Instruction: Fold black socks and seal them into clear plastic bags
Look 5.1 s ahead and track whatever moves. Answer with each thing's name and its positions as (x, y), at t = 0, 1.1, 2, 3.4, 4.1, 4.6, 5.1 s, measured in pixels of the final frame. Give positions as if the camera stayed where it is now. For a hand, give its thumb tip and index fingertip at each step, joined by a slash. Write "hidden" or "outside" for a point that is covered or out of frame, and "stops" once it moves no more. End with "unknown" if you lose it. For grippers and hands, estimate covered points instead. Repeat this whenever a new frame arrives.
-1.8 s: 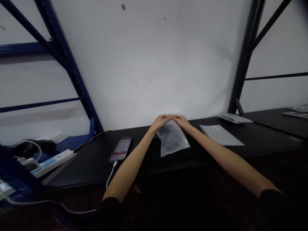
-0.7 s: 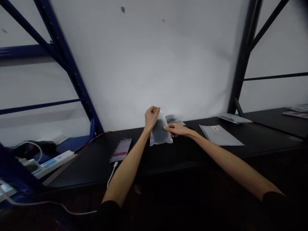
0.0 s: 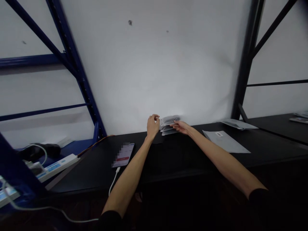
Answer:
black socks: (172, 153) (176, 147) (178, 148) (176, 156) (175, 143) (171, 146) (166, 145)
left hand: (157, 119)/(159, 117) (171, 134)/(169, 133) (170, 140)/(174, 135) (149, 169)/(154, 163) (152, 137)/(151, 141) (155, 145)/(149, 146) (154, 142)/(150, 144)
right hand: (173, 121)/(173, 122) (188, 137)/(187, 134) (194, 140)/(186, 136) (216, 165)/(212, 162) (202, 134)/(203, 133) (172, 148)/(166, 136) (168, 149)/(163, 146)

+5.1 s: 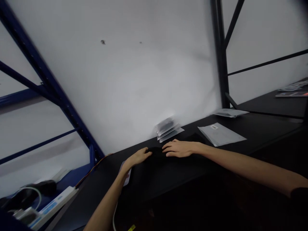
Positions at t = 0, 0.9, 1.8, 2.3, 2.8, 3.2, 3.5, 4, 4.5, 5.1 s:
black socks: (166, 151) (179, 144) (175, 148) (176, 146) (176, 143) (177, 144) (178, 146) (178, 150) (177, 152) (177, 152)
clear plastic bag with barcode label: (220, 134) (220, 134) (220, 134) (220, 134) (220, 134) (220, 134) (220, 134) (223, 135) (208, 120) (174, 133)
left hand: (153, 151)/(150, 154) (169, 152)/(173, 145) (155, 148)/(164, 146) (163, 145)/(172, 146) (175, 149)/(177, 137) (176, 151)/(173, 141) (178, 151)/(178, 142) (178, 154)/(182, 145) (172, 144)/(178, 141) (167, 141)/(167, 139)
right hand: (167, 156)/(162, 154) (171, 137)/(172, 137) (172, 146)/(173, 149) (172, 146)/(171, 145) (178, 143)/(175, 140) (179, 143)/(181, 141) (178, 143)/(179, 143) (197, 124)/(202, 120) (200, 114)/(200, 112) (168, 139)/(167, 139)

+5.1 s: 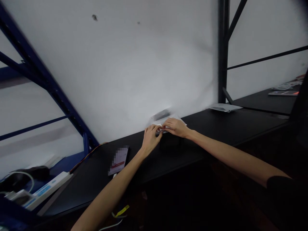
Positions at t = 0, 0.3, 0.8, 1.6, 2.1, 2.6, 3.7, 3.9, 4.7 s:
black socks: (171, 141) (171, 141) (171, 139) (170, 137) (168, 133) (168, 127) (170, 129) stops
clear plastic bag with barcode label: (169, 123) (165, 124) (163, 123) (164, 123) (163, 122) (157, 119) (156, 123) stops
left hand: (162, 131)/(163, 129) (155, 130)/(157, 128) (154, 129)/(156, 128) (155, 131)/(157, 130) (152, 128)/(154, 127) (160, 136)/(159, 127) (156, 134)/(160, 134) (159, 134)/(163, 130) (162, 135)/(166, 130)
right hand: (164, 129)/(162, 129) (166, 148)/(162, 141) (181, 139)/(172, 145) (169, 139)/(175, 132) (171, 137)/(168, 133) (173, 132)/(170, 126) (171, 132)/(170, 128) (170, 133)/(170, 130) (166, 130)/(166, 128)

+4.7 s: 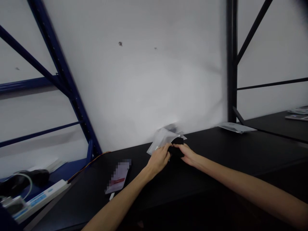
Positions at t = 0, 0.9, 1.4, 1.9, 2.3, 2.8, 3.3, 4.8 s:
black socks: (176, 147) (174, 147) (173, 147) (170, 147) (171, 151) (171, 152) (168, 155) (164, 170)
clear plastic bag with barcode label: (163, 141) (161, 143) (170, 146) (169, 150) (170, 153) (169, 154) (167, 155) (163, 172)
left hand: (169, 152)/(173, 147) (173, 155)/(178, 152) (170, 148)/(173, 145) (160, 140)/(168, 145) (162, 141)/(171, 146) (168, 146)/(168, 146) (166, 145)/(164, 145) (164, 143)/(161, 148)

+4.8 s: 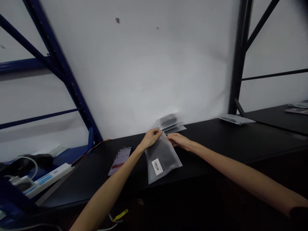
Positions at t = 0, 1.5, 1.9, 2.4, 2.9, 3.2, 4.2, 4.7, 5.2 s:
black socks: (163, 156) (155, 159) (168, 121) (169, 115) stops
clear plastic bag with barcode label: (162, 158) (153, 159) (167, 121) (168, 115) stops
left hand: (163, 132)/(160, 137) (165, 132)/(166, 133) (152, 125)/(152, 122) (158, 135)/(161, 133) (158, 141)/(158, 139) (159, 141)/(156, 137) stops
right hand: (165, 138)/(170, 142) (161, 149)/(168, 156) (175, 119)/(177, 125) (174, 116)/(173, 119) (171, 118)/(171, 126) (171, 138)/(171, 140) (172, 140)/(174, 135) stops

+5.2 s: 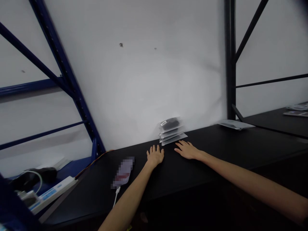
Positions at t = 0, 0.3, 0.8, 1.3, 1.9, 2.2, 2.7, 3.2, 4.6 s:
black socks: (171, 123) (171, 123) (171, 123) (171, 123) (171, 123) (171, 123) (171, 123) (171, 123) (168, 130)
clear plastic bag with barcode label: (170, 123) (170, 123) (170, 123) (170, 123) (170, 123) (170, 123) (170, 123) (170, 123) (167, 130)
right hand: (175, 149)/(176, 143) (175, 149)/(176, 143) (175, 149)/(176, 143) (175, 149)/(176, 143) (175, 149)/(176, 143) (175, 149)/(176, 143) (173, 139)/(173, 140) (172, 126)/(169, 132) (159, 139)/(160, 144)

